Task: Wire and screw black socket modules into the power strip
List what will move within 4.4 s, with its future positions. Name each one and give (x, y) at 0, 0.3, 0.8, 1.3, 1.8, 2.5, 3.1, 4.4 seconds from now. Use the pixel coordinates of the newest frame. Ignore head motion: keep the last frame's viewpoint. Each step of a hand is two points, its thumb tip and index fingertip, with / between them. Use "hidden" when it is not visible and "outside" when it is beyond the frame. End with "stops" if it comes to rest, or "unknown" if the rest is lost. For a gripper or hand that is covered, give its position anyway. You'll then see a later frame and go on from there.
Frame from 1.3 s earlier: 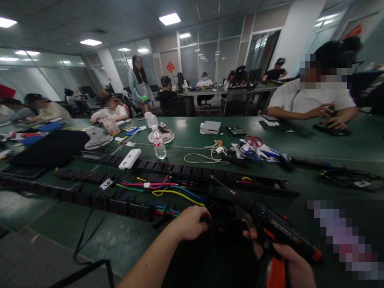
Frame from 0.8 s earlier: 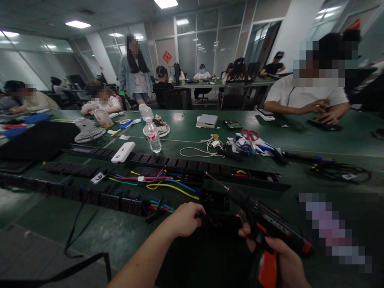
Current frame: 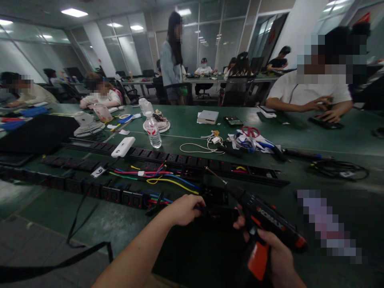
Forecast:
black and orange cordless drill: (264, 218) (259, 209) (259, 216) (257, 216) (256, 212) (255, 209) (255, 211) (250, 210)
left hand: (198, 213)/(205, 211) (199, 213)/(204, 209) (196, 213)/(200, 208) (196, 209)/(200, 207) (197, 210)/(198, 215) (196, 215)/(199, 217) (195, 217)/(194, 221) (197, 216)/(195, 221)
right hand: (257, 227)/(243, 207) (250, 215)/(240, 198) (248, 223)/(243, 206) (243, 218)/(241, 202) (243, 216)/(239, 201) (242, 217)/(238, 203) (244, 220)/(239, 204) (239, 215)/(235, 198)

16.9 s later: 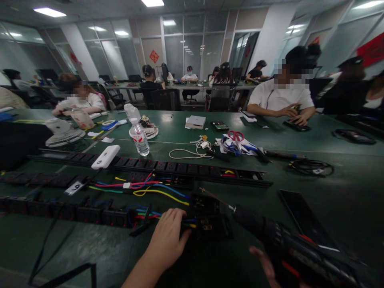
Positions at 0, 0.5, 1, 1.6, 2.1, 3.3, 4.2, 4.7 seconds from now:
black and orange cordless drill: hidden (246, 209) (243, 215) (244, 217) (245, 219) (240, 220) (241, 218) (243, 217)
black terminal module: (213, 227) (209, 225) (207, 222) (207, 222) (207, 227) (204, 228) (206, 229) (207, 228)
wired row of black socket modules: (65, 211) (65, 211) (65, 211) (65, 211) (65, 211) (63, 213) (55, 202) (63, 205)
left hand: (185, 227)/(187, 218) (190, 222)/(191, 223) (189, 223)/(188, 230) (188, 226)/(193, 231) (186, 230)/(196, 230) (176, 230)/(179, 221) (178, 228)/(179, 230) (180, 226)/(180, 231)

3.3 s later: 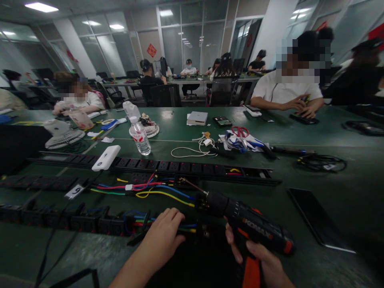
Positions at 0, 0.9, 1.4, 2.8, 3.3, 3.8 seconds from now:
wired row of black socket modules: (64, 220) (55, 209) (64, 212) (64, 215) stops
left hand: (182, 234)/(184, 224) (183, 231)/(184, 233) (185, 230)/(186, 234) (198, 237)/(216, 232) (196, 233)/(210, 225) (199, 227)/(210, 222)
right hand: (249, 239)/(231, 222) (247, 232)/(232, 215) (249, 233)/(233, 219) (252, 245)/(233, 223) stops

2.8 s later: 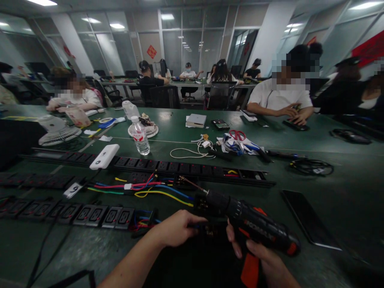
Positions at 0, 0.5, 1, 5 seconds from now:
black and orange cordless drill: (253, 225) (252, 225) (252, 225) outside
black terminal module: (215, 232) (214, 229) (213, 230) (217, 241)
left hand: (198, 235)/(215, 230) (195, 232)/(209, 224) (199, 226)/(209, 222) (201, 227)/(205, 226)
right hand: (251, 241)/(232, 221) (249, 240)/(233, 221) (249, 240)/(232, 220) outside

